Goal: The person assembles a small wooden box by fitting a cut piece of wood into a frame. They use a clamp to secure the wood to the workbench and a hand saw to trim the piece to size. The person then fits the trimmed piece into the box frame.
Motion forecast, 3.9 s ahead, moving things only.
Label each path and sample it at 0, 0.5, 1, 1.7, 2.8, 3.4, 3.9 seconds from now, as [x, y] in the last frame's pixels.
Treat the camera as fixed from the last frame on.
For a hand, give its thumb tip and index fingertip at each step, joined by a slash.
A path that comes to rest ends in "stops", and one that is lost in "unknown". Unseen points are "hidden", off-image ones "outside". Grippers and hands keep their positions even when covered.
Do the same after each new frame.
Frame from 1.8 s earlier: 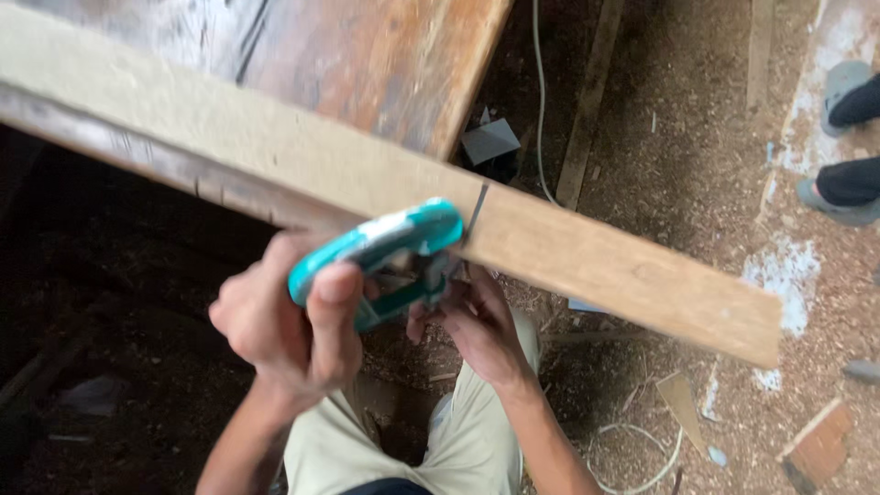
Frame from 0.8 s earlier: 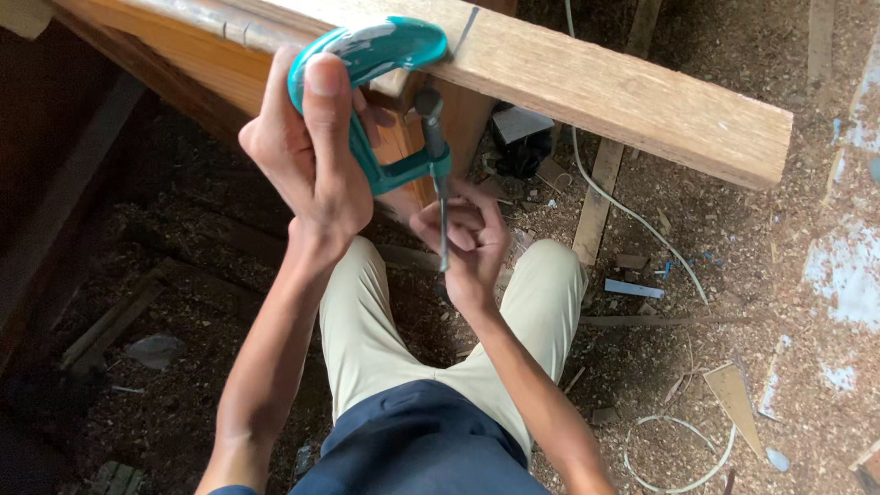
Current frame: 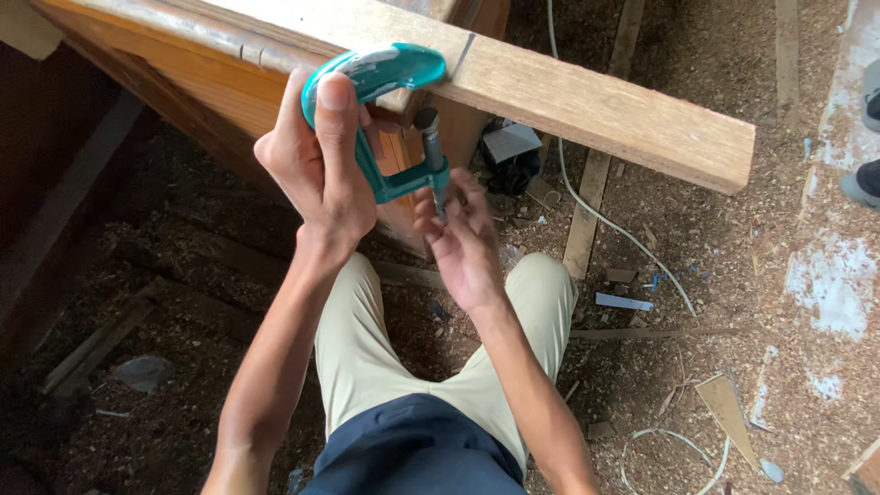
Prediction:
teal C-clamp: [378, 124] [397, 125] [396, 122] [391, 134] [390, 131] [394, 136] [403, 138]
left hand: [332, 90]/[360, 80] [349, 104]/[375, 104] [345, 106]/[376, 95] [343, 98]/[373, 99] [356, 99]/[382, 76] [361, 105]/[384, 77] [370, 106]/[397, 84]
right hand: [451, 210]/[450, 176] outside outside [430, 244]/[438, 229] [513, 217]/[502, 209] [434, 210]/[437, 211] [509, 238]/[505, 222]

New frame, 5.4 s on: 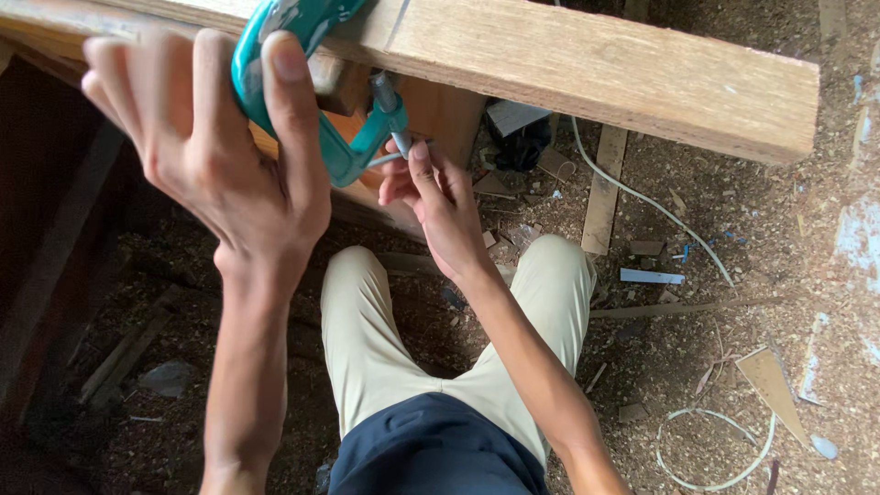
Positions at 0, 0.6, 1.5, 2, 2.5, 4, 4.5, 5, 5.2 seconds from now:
teal C-clamp: [323, 85] [334, 113] [318, 99] [326, 115] [304, 103] [290, 107] [296, 102] stops
left hand: [282, 65]/[258, 89] [342, 135]/[350, 29] [309, 114]/[296, 31] [319, 118]/[306, 45] [295, 114]/[275, 46] [287, 123]/[266, 26] [285, 125]/[269, 26] [294, 129]/[275, 25] [289, 136]/[272, 28]
right hand: [419, 149]/[385, 155] [429, 164]/[396, 183] [395, 207]/[417, 183] [430, 158]/[418, 215] [406, 203]/[407, 170] [402, 117]/[382, 152] [399, 143]/[405, 94] [409, 152]/[427, 91] [399, 136]/[411, 150]

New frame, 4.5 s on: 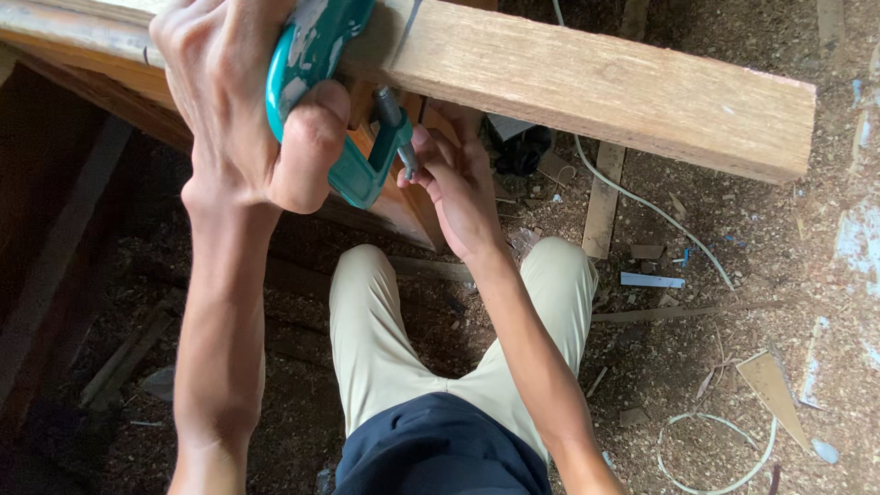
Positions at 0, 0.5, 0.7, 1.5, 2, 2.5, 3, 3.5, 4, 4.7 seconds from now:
teal C-clamp: [326, 94] [333, 93] [329, 89] [320, 89] [322, 85] [318, 90] [313, 31] outside outside outside
left hand: [317, 111]/[310, 16] [325, 115]/[316, 15] [319, 121]/[313, 18] [305, 128]/[300, 17] [318, 98]/outside [278, 71]/outside [370, 29]/outside outside outside outside
right hand: [421, 144]/[431, 98] [430, 154]/[453, 96] [421, 138]/[431, 153] [367, 199]/[413, 136] [427, 154]/[405, 179] [408, 148]/[390, 168] [401, 130]/[407, 115] [386, 72]/[372, 69] [390, 94]/[368, 16] outside

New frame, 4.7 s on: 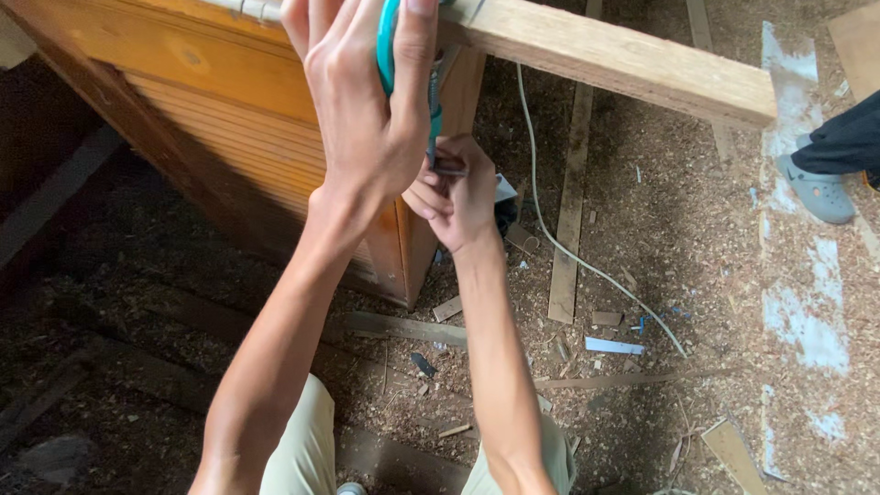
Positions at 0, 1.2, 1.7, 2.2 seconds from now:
teal C-clamp: [401, 62] [410, 97] [414, 106] [431, 117]
left hand: [413, 19]/[421, 24] [416, 59]/[416, 67] [407, 72]/[401, 85] [400, 76]/[396, 102]
right hand: [446, 135]/[436, 170] [454, 134]/[462, 172] [466, 144]/[436, 144] [465, 157]/[433, 160]

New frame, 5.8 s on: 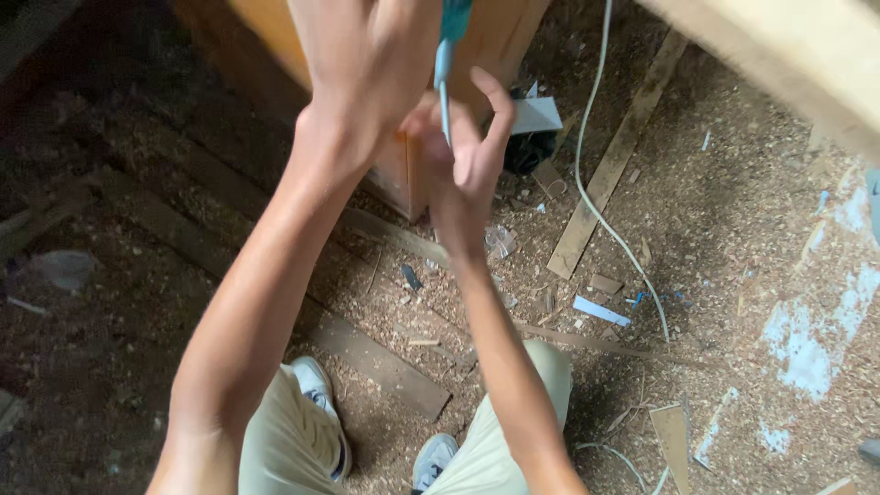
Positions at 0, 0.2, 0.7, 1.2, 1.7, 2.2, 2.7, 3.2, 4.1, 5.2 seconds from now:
teal C-clamp: [452, 21] [441, 25] [391, 47] [414, 67] [415, 80] [407, 63] [404, 43] [388, 41] [385, 44] [425, 40]
left hand: outside/[392, 16] outside/[380, 27] outside/[326, 24] outside/[333, 29] [345, 11]/[342, 54] outside/[353, 51] outside/[337, 14] outside/[346, 17] outside unknown
right hand: [439, 120]/[447, 77] [475, 64]/[425, 115] [424, 90]/[459, 138] [453, 87]/[465, 159] [546, 165]/[509, 119] [500, 134]/[449, 119] [487, 147]/[477, 185] [411, 70]/[415, 134] [429, 128]/[446, 146] [452, 112]/[381, 58]

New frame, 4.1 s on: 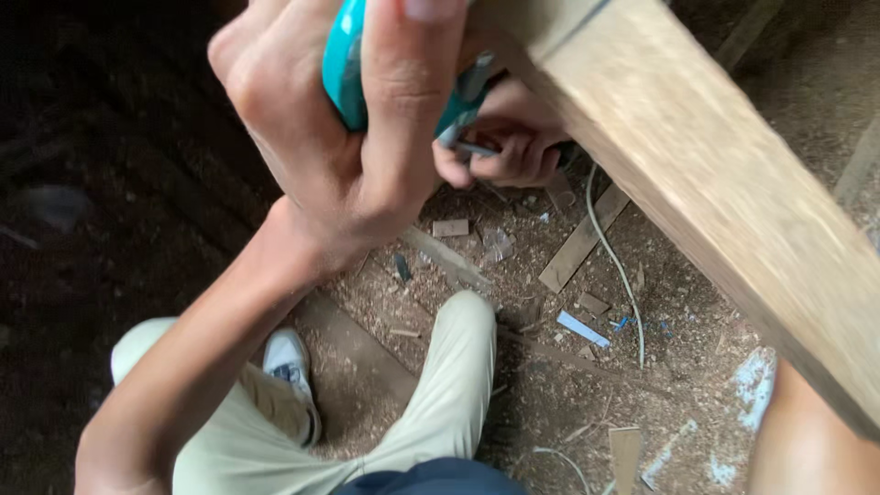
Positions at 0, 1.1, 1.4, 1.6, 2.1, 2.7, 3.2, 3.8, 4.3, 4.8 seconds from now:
teal C-clamp: [385, 71] [439, 43] [441, 31] [441, 22] [422, 49] [398, 81] [409, 104] hidden hidden hidden
right hand: [435, 122]/[453, 143] [462, 130]/[385, 33] [454, 128]/[388, 42] [456, 120]/[394, 34] [463, 92]/[395, 147] [448, 96]/[408, 169] [445, 93]/[447, 198] [491, 93]/[399, 94] unknown

